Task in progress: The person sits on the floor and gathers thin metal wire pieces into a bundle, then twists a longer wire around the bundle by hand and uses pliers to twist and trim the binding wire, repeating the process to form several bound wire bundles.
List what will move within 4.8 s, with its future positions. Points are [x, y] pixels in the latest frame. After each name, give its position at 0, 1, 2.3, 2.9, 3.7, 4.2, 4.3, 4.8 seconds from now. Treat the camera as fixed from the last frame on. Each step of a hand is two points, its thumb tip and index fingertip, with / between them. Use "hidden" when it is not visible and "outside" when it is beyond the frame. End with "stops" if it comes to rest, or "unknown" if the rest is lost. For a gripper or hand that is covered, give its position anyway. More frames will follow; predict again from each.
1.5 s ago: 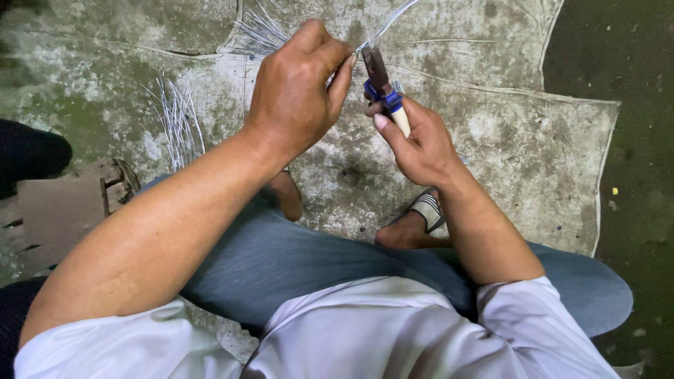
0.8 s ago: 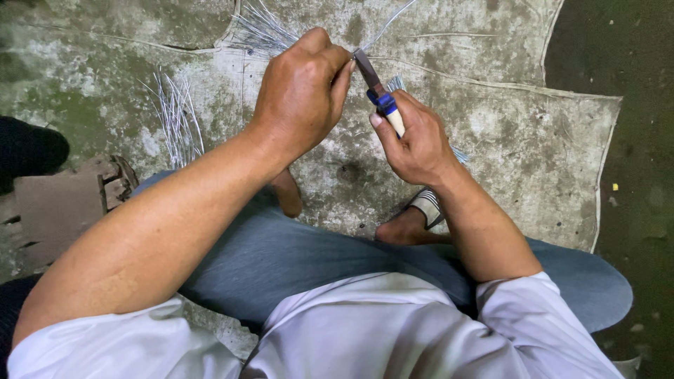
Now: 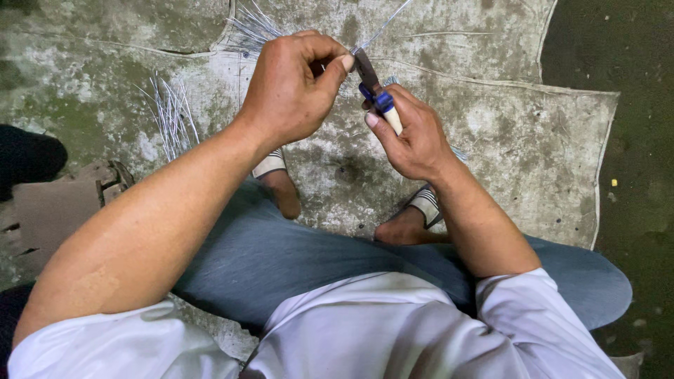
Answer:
pliers with blue and white handles: [377, 93] [394, 85] [377, 94] [376, 82] [379, 87] [378, 85] [378, 86] [378, 98]
thin bound bunch of silver wires: [366, 44] [397, 30] [369, 39] [365, 25] [367, 33] [365, 34] [364, 35] [368, 51]
left hand: [349, 62]/[347, 63] [369, 70]/[360, 42] [350, 62]/[352, 52] [350, 43]/[356, 53] [348, 42]/[361, 59] [346, 42]/[359, 60] [344, 43]/[357, 61] [345, 61]/[356, 81]
right hand: [370, 116]/[370, 107] [382, 97]/[387, 95] [367, 115]/[370, 109] [362, 106]/[368, 102] [365, 108]/[365, 98] [365, 99]/[372, 94] [367, 101]/[371, 96] [363, 116]/[364, 95]

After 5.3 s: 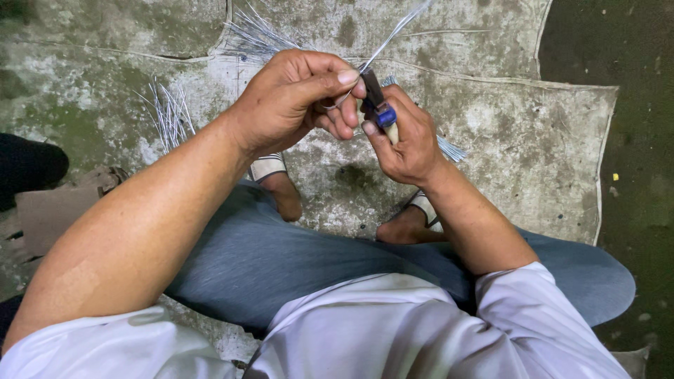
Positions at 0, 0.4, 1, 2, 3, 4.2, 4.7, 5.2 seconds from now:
pliers with blue and white handles: [380, 108] [387, 117] [373, 154] [381, 170] stops
thin bound bunch of silver wires: [369, 63] [379, 73] [401, 85] [426, 95] [458, 102] hidden hidden hidden
left hand: [346, 74]/[359, 93] [353, 86]/[366, 106] [379, 107]/[391, 108] [394, 116]/[389, 118] [407, 147]/[401, 149] [149, 130]/[158, 127] [199, 168]/[196, 168] [302, 78]/[284, 44]
right hand: [365, 123]/[368, 108] [373, 129]/[374, 110] [367, 160]/[374, 151] [406, 103]/[393, 97] [438, 110]/[425, 105] [399, 119]/[393, 116] [421, 126]/[419, 130] [435, 113]/[434, 114]

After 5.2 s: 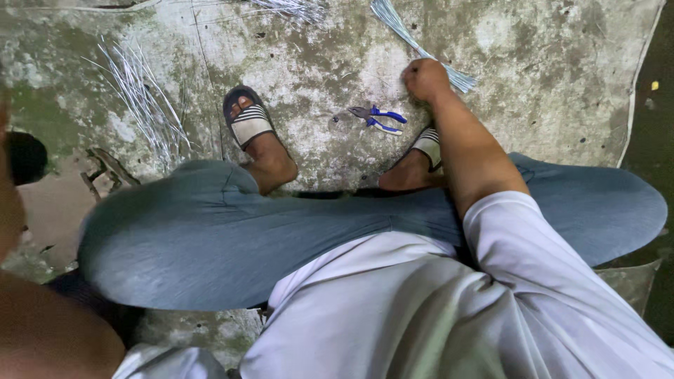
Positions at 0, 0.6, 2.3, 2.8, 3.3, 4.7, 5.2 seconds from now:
thin bunch of silver wires with curved ends: hidden hidden outside outside [472, 0] [448, 47] [466, 46]
left hand: [75, 126]/[26, 71] outside [425, 1]/outside outside [463, 11]/outside [435, 58]/[441, 44] [453, 66]/[464, 45]
right hand: [393, 68]/[394, 69] outside [478, 16]/[471, 9] [527, 13]/[524, 6] unknown

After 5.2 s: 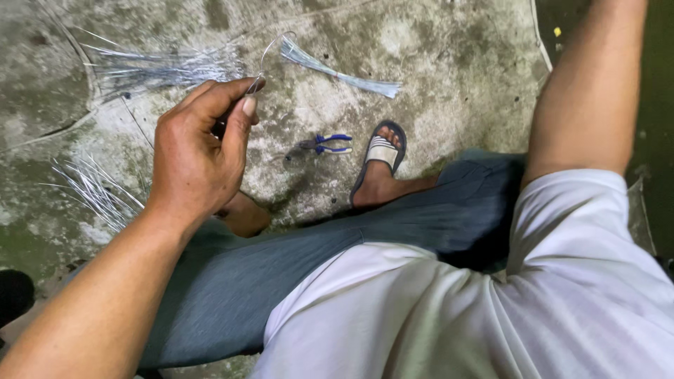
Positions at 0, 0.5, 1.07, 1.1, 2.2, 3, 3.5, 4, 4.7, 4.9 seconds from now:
thin bunch of silver wires with curved ends: [255, 84] [185, 104] [123, 187] [124, 190] [210, 160] [234, 144] [218, 146] [221, 153] [219, 165] [214, 160]
single thin binding wire: hidden hidden [167, 146] [166, 147] [225, 125] [245, 120] [227, 124] [229, 132] [230, 149] [225, 144]
left hand: [251, 102]/[255, 83] [188, 126]/[198, 105] [115, 208]/[123, 183] [115, 212]/[123, 187] [190, 201]/[218, 180] [197, 206]/[222, 195] [185, 202]/[208, 197] [197, 195]/[215, 193] [188, 219]/[214, 220] [189, 214]/[213, 212]

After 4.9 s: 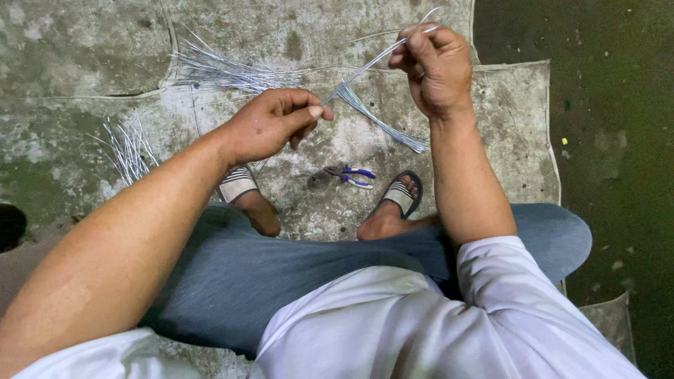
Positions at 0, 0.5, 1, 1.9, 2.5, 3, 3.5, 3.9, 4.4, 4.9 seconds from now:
thin bunch of silver wires with curved ends: [353, 78] [339, 83] [330, 80] [337, 92] [341, 97] [333, 101] [329, 113] [349, 150] [347, 109] [340, 101]
single thin binding wire: [369, 66] [343, 83] [332, 84] [340, 93] [342, 99] [336, 106] [330, 117] [352, 146] [349, 113] [344, 109]
left hand: [321, 111]/[331, 122] [333, 91]/[335, 104] [315, 95]/[327, 79] [330, 102]/[331, 90] [335, 104]/[339, 100] [329, 99]/[332, 97] [328, 119]/[326, 113] [341, 159]/[344, 155] [339, 115]/[342, 109] [338, 108]/[339, 98]
right hand: [414, 38]/[406, 41] [346, 80]/[342, 82] [346, 77]/[339, 84] [367, 84]/[362, 84] [361, 93]/[357, 90] [340, 111]/[341, 106] [335, 121]/[343, 122] [359, 142]/[359, 139] [357, 117]/[354, 117] [354, 118]/[354, 120]

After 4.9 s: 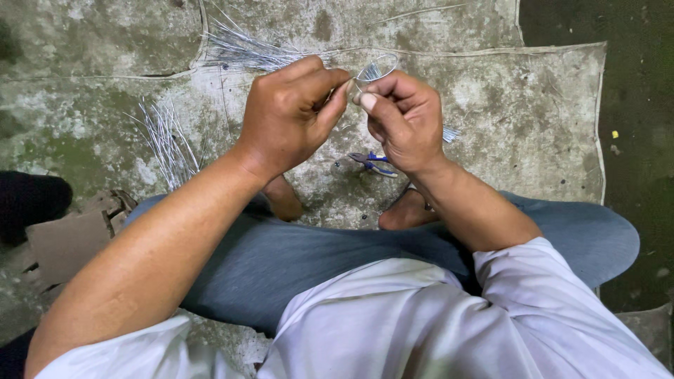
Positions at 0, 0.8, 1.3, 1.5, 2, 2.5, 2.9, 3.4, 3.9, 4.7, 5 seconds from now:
thin bunch of silver wires with curved ends: [354, 80] [363, 141] [352, 89] [351, 90] [341, 92] [342, 101] [363, 128] [371, 125] [354, 111] [350, 109] [347, 110]
single thin binding wire: [357, 88] [365, 137] [351, 96] [349, 98] [343, 98] [344, 103] [364, 125] [374, 121] [358, 110] [353, 111] [350, 112]
left hand: [350, 87]/[351, 76] [351, 149]/[355, 143] [344, 96]/[346, 88] [334, 104]/[341, 90] [332, 96]/[332, 91] [338, 109]/[337, 105] [354, 137]/[352, 132] [365, 132]/[360, 126] [346, 116]/[343, 109] [342, 113]/[337, 110] [339, 113]/[333, 110]
right hand: [369, 99]/[369, 101] [372, 130]/[375, 130] [363, 103]/[359, 105] [362, 104]/[359, 107] [345, 108]/[353, 98] [348, 105]/[360, 101] [367, 120]/[367, 121] [386, 110]/[379, 110] [361, 115]/[365, 103] [356, 129]/[363, 105] [349, 119]/[359, 103]

